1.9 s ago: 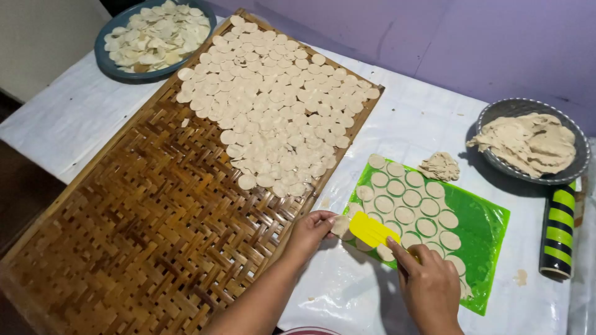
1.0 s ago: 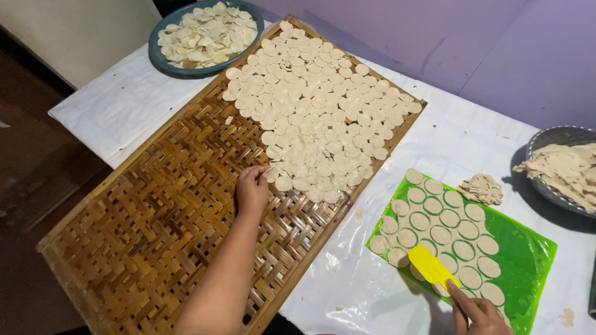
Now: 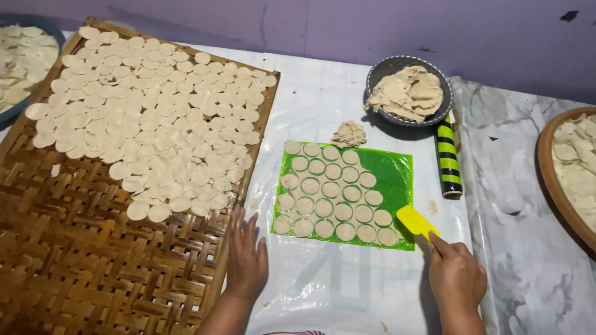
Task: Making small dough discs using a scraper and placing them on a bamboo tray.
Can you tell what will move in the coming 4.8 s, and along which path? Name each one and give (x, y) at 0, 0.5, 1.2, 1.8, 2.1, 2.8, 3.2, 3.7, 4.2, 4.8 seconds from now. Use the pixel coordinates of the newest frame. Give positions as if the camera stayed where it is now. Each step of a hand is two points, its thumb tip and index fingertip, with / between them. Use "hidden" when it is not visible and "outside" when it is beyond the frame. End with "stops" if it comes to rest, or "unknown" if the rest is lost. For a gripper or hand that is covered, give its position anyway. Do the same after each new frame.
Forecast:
yellow plastic scraper: (422, 226) (432, 249) (427, 231) (410, 260) (425, 240) (420, 239) (412, 239) (424, 242) (443, 233) (421, 221)
left hand: (260, 240)/(252, 213) (277, 243)/(272, 221) stops
right hand: (434, 248)/(432, 238) (447, 274)/(443, 260) (436, 253)/(442, 233) (426, 278)/(428, 256) (431, 268)/(442, 248) (427, 266)/(434, 250) (423, 267)/(427, 248) (435, 272)/(440, 253) (449, 262)/(458, 244) (428, 243)/(427, 227)

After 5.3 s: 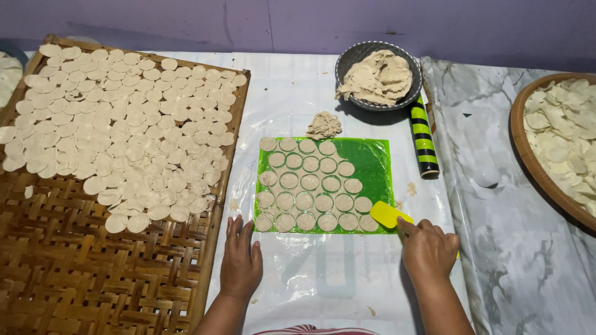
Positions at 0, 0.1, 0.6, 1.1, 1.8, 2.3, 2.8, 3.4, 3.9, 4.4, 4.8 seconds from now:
yellow plastic scraper: (393, 218) (394, 216) (389, 221) (384, 217) (331, 231) (327, 238) (332, 238) (334, 239) (382, 207) (379, 196) (376, 194)
small beige dough disc: (363, 204) (363, 204) (363, 204) (362, 205) (301, 229) (261, 229) (167, 223) stops
left hand: (256, 244)/(250, 222) (256, 244)/(250, 222) (255, 243)/(249, 223) (253, 243)/(248, 222) (281, 226)/(297, 226) (267, 232)/(264, 220) (157, 231)/(151, 207) (152, 240)/(138, 212) (205, 235)/(196, 218) (248, 243)/(248, 230) (243, 241)/(244, 231)
right hand: (405, 233)/(401, 225) (406, 230)/(403, 223) (405, 238)/(398, 228) (396, 236)/(392, 224) (356, 248)/(340, 233) (350, 256)/(337, 239) (355, 256)/(345, 240) (358, 259)/(347, 243) (396, 225)/(391, 215) (398, 216)/(387, 205) (389, 211)/(384, 201)

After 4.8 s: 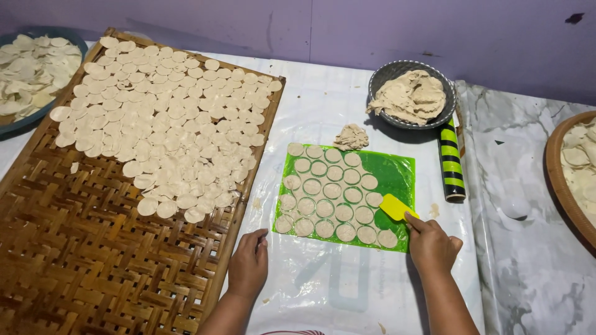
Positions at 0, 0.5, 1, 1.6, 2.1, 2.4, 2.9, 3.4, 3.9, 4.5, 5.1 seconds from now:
yellow plastic scraper: (399, 210) (364, 207) (337, 229) (346, 230) (352, 232) (350, 232) (366, 222) (388, 201) (385, 193) (316, 226) (296, 241)
small beige dough disc: (374, 199) (341, 199) (305, 226) (181, 229) (177, 223) stops
small beige dough disc: (369, 181) (369, 181) (369, 181) (369, 181) (369, 181) (369, 181) (369, 181) (369, 181) (367, 181) (292, 222) (234, 231)
left hand: (263, 241)/(265, 231) (290, 227)/(301, 223) (295, 226)/(300, 222) (181, 238)/(182, 229) (171, 232)/(175, 222) (168, 234)/(171, 220) (167, 234)/(144, 214) (275, 252)/(277, 231) (271, 248)/(273, 231) (264, 221)/(285, 226) (237, 235)/(236, 225)
right hand: (412, 229)/(408, 218) (382, 229)/(374, 214) (359, 250)/(347, 233) (366, 248)/(358, 232) (372, 253)/(365, 235) (369, 254)/(361, 235) (382, 244)/(378, 229) (408, 220)/(396, 209) (396, 211)/(392, 201) (339, 242)/(324, 227) (319, 257)/(306, 242)

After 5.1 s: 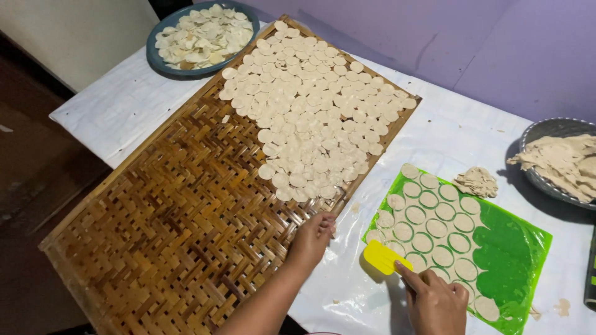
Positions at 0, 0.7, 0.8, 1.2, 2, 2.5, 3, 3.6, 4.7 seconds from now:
yellow plastic scraper: (387, 261) (391, 264) (391, 264) (393, 265) (513, 247) (508, 235) (499, 252) (519, 287) (508, 295)
small beige dough disc: (327, 223) (265, 187) stops
small beige dough scrap: hidden hidden hidden hidden (483, 220) (493, 218) (478, 236) (492, 269) (479, 280)
left hand: (334, 229)/(335, 219) (258, 185)/(252, 170) (258, 184)/(252, 171) (255, 185)/(250, 172) (360, 261)/(368, 250) stops
right hand: (407, 288)/(399, 267) (409, 295)/(403, 272) (409, 294)/(404, 272) (411, 296)/(406, 271) (529, 276)/(518, 259) (513, 259)/(519, 247) (507, 276)/(505, 263) (535, 317)/(531, 301) (523, 321)/(522, 306)

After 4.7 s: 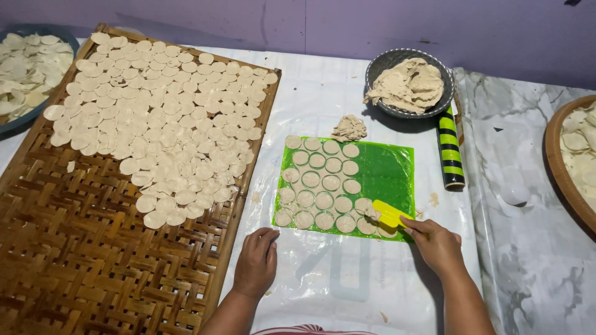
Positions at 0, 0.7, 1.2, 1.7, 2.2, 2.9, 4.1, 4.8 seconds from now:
yellow plastic scraper: (393, 216) (369, 129) (371, 154) (378, 184) (371, 184) (332, 187) (316, 218) (331, 211)
small beige dough disc: (350, 167) (350, 167) (350, 167) (350, 167) (350, 167) (312, 181) (131, 198) (119, 195)
small beige dough scrap: (372, 214) (356, 125) hidden hidden hidden hidden hidden hidden
left hand: (274, 245)/(276, 232) (276, 246)/(278, 233) (278, 246)/(279, 233) (275, 245)/(276, 233) (274, 248)/(275, 236) (270, 201)/(289, 201) (125, 200)/(126, 198) (125, 207)/(106, 182)
right hand: (407, 230)/(404, 219) (383, 147)/(379, 130) (390, 172)/(378, 159) (382, 199)/(386, 183) (374, 199)/(380, 187) (342, 207)/(342, 187) (332, 238)/(325, 215) (343, 231)/(342, 211)

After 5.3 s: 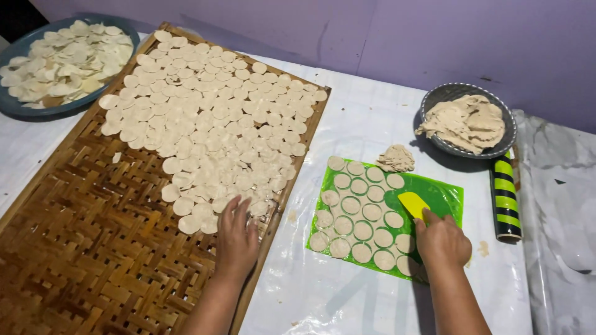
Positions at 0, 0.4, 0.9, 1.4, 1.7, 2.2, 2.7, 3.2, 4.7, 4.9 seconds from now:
yellow plastic scraper: (416, 207) (414, 198) (412, 187) (336, 224) (328, 224) (349, 228) (356, 226) (360, 229) (401, 222) (362, 237)
small beige dough disc: (395, 181) (395, 181) (395, 172) (308, 216) (286, 213) (179, 213) (171, 205) (166, 206) stops
small beige dough disc: (394, 220) (394, 220) (394, 220) (394, 220) (394, 220) (394, 220) (394, 220) (394, 220) (378, 208) (332, 230)
left hand: (254, 220)/(246, 200) (289, 235)/(287, 212) (299, 233)/(298, 212) (299, 207)/(314, 211) (290, 214)/(296, 211) (176, 226)/(185, 206) (163, 226)/(172, 198) (163, 226)/(127, 195) (300, 238)/(299, 215) (311, 222)/(327, 224)
right hand: (418, 222)/(427, 210) (415, 214)/(421, 207) (412, 204)/(421, 191) (353, 246)/(348, 223) (341, 245)/(340, 225) (359, 251)/(361, 229) (367, 249)/(369, 228) (372, 250)/(374, 230) (407, 248)/(412, 230) (379, 263)/(374, 238)

